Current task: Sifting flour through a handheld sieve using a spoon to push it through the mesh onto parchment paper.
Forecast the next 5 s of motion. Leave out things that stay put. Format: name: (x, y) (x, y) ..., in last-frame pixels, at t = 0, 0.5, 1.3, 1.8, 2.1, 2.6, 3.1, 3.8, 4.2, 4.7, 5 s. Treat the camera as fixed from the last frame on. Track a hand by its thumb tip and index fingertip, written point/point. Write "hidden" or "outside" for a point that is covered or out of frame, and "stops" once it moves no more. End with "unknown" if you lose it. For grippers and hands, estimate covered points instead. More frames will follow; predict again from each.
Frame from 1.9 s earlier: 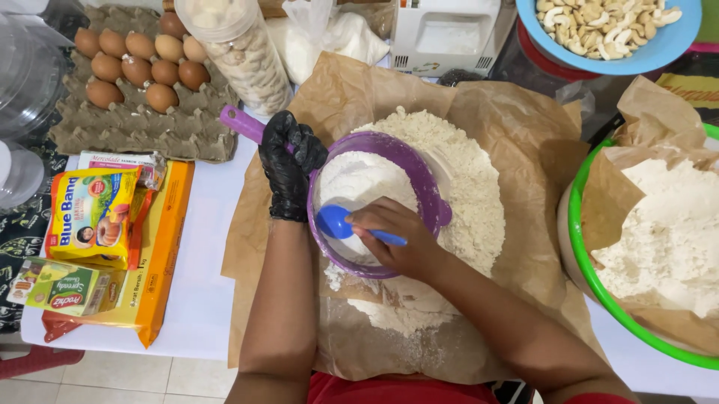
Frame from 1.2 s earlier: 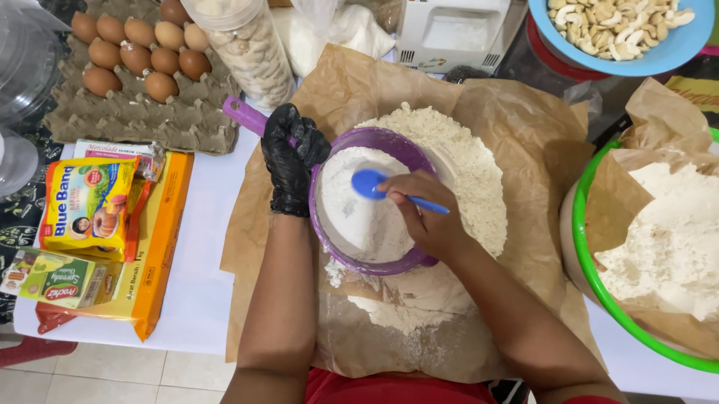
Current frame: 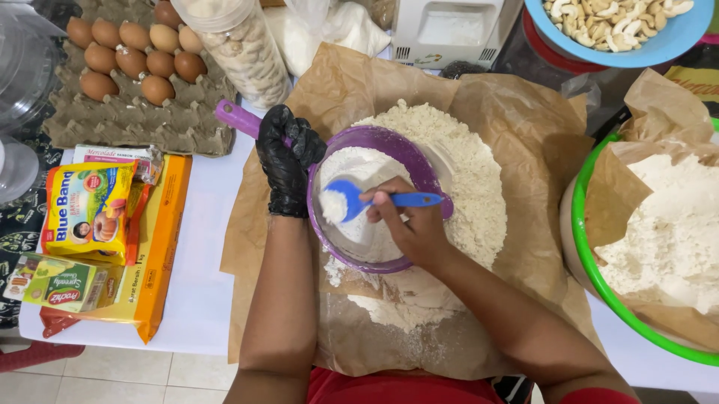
blue plastic measuring spoon: (373, 200) (388, 174) (375, 204) (367, 200) (374, 193) (364, 203) (358, 217) (382, 210) (406, 171) (353, 206) (361, 214)
right hand: (377, 196)/(369, 205) (382, 180)/(379, 174) (385, 193)/(377, 209) (366, 215)/(364, 220) (388, 189)/(375, 202) (372, 194)/(361, 209) (360, 212)/(355, 219) (384, 203)/(373, 215) (411, 173)/(398, 168) (355, 213)/(351, 212) (369, 209)/(359, 220)

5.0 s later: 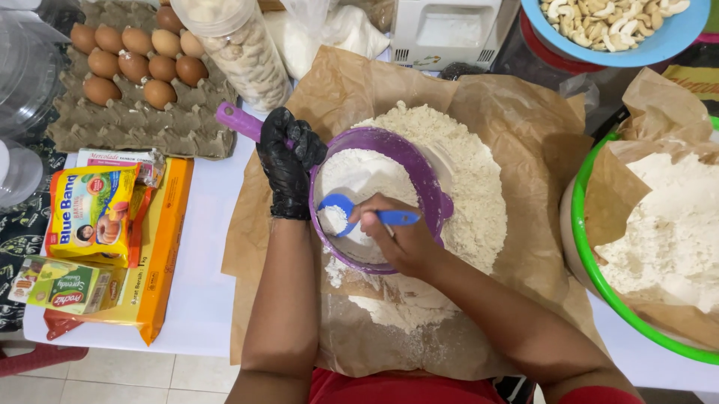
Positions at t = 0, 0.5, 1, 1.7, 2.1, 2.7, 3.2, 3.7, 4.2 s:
blue plastic measuring spoon: (359, 215) (401, 173) (363, 218) (390, 184) (401, 180) (366, 195) (366, 208) (385, 206) (377, 215)
right hand: (367, 210)/(357, 222) (402, 171)/(397, 178) (368, 212)/(358, 223) (392, 194)/(384, 198) (407, 166)/(398, 182) (375, 192)/(365, 204) (372, 202)/(366, 215) (384, 200)/(387, 211) (375, 210)/(376, 219)

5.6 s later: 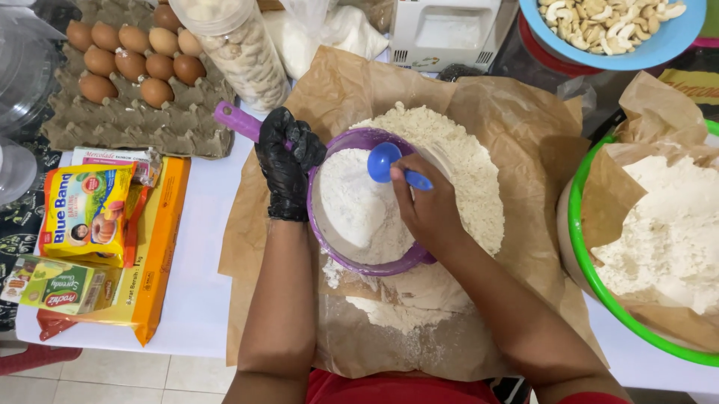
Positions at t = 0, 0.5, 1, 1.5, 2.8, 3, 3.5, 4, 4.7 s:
blue plastic measuring spoon: (395, 169) (367, 189) (392, 171) (359, 222) (381, 212) (391, 185) (392, 181) (373, 186) (390, 178)
left hand: (279, 111)/(294, 138) (287, 118)/(307, 147) (276, 112)/(289, 143) (279, 108)/(293, 137) (276, 111)/(289, 137) (277, 109)/(289, 137) stops
right hand: (393, 171)/(392, 170) (362, 195)/(359, 199) (405, 164)/(395, 175) (359, 222)/(358, 227) (386, 191)/(378, 207) (401, 181)/(391, 189) (409, 176)/(393, 183) (383, 182)/(373, 193) (399, 171)/(387, 184)

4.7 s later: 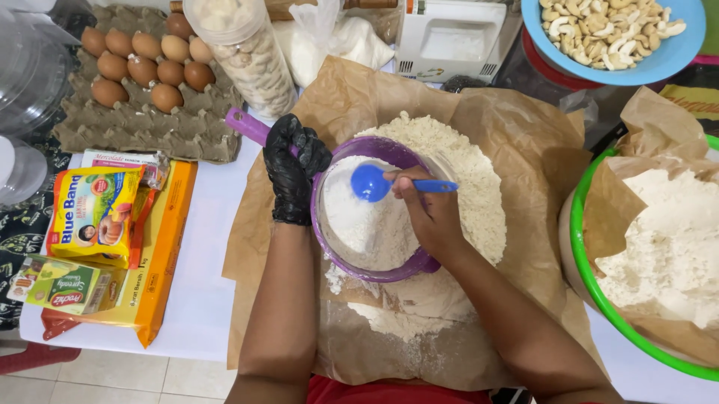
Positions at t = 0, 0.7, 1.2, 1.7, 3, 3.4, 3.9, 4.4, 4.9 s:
blue plastic measuring spoon: (394, 184) (385, 207) (388, 189) (381, 202) (368, 234) (394, 197) (371, 201) (370, 208) (374, 224)
right hand: (403, 178)/(392, 191) (388, 200)/(383, 212) (392, 187)/(384, 189) (384, 203)/(378, 206) (365, 232)/(362, 239) (400, 192)/(391, 199) (385, 195)/(371, 207) (374, 203)/(366, 213) (376, 214)/(375, 227)

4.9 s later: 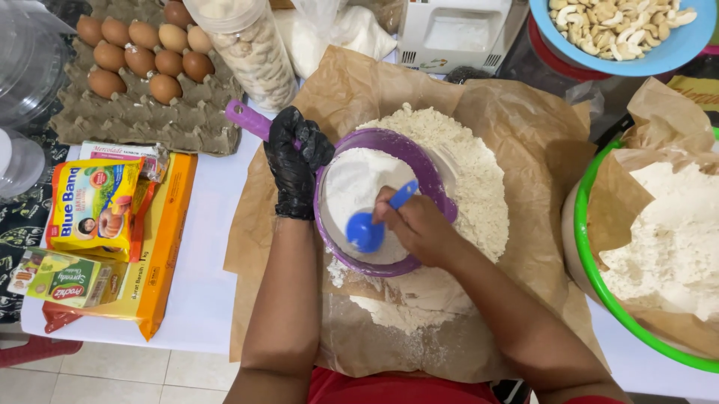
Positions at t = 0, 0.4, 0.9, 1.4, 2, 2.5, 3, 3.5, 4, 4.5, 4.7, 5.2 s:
blue plastic measuring spoon: (377, 218) (379, 191) (366, 215) (383, 205) (393, 194) (362, 219) (391, 181) (387, 201) (391, 190) (376, 194) (400, 183) (379, 197)
right hand: (380, 208)/(378, 221) (381, 190)/(372, 197) (371, 212)/(363, 219) (381, 213)/(377, 215) (398, 190)/(386, 194) (363, 213)/(359, 222) (394, 179)/(386, 186) (402, 180)/(391, 196) (403, 182)/(389, 194) (379, 189)/(369, 197) (403, 179)/(394, 188) (383, 191)/(372, 204)

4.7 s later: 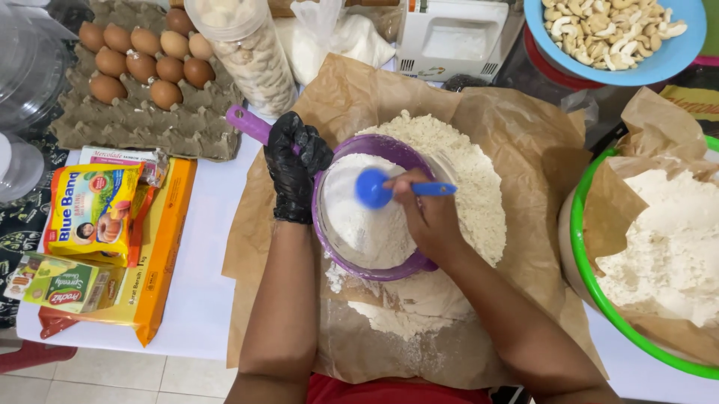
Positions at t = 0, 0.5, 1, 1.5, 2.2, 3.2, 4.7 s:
blue plastic measuring spoon: (398, 189) (378, 202) (376, 203) (377, 189) (397, 188) (387, 219) (410, 214)
right hand: (401, 185)/(392, 193) (381, 197)/(371, 209) (378, 201)/(372, 209) (378, 190)/(372, 192) (398, 181)/(392, 194) (382, 214)/(376, 227) (403, 218)/(404, 226)

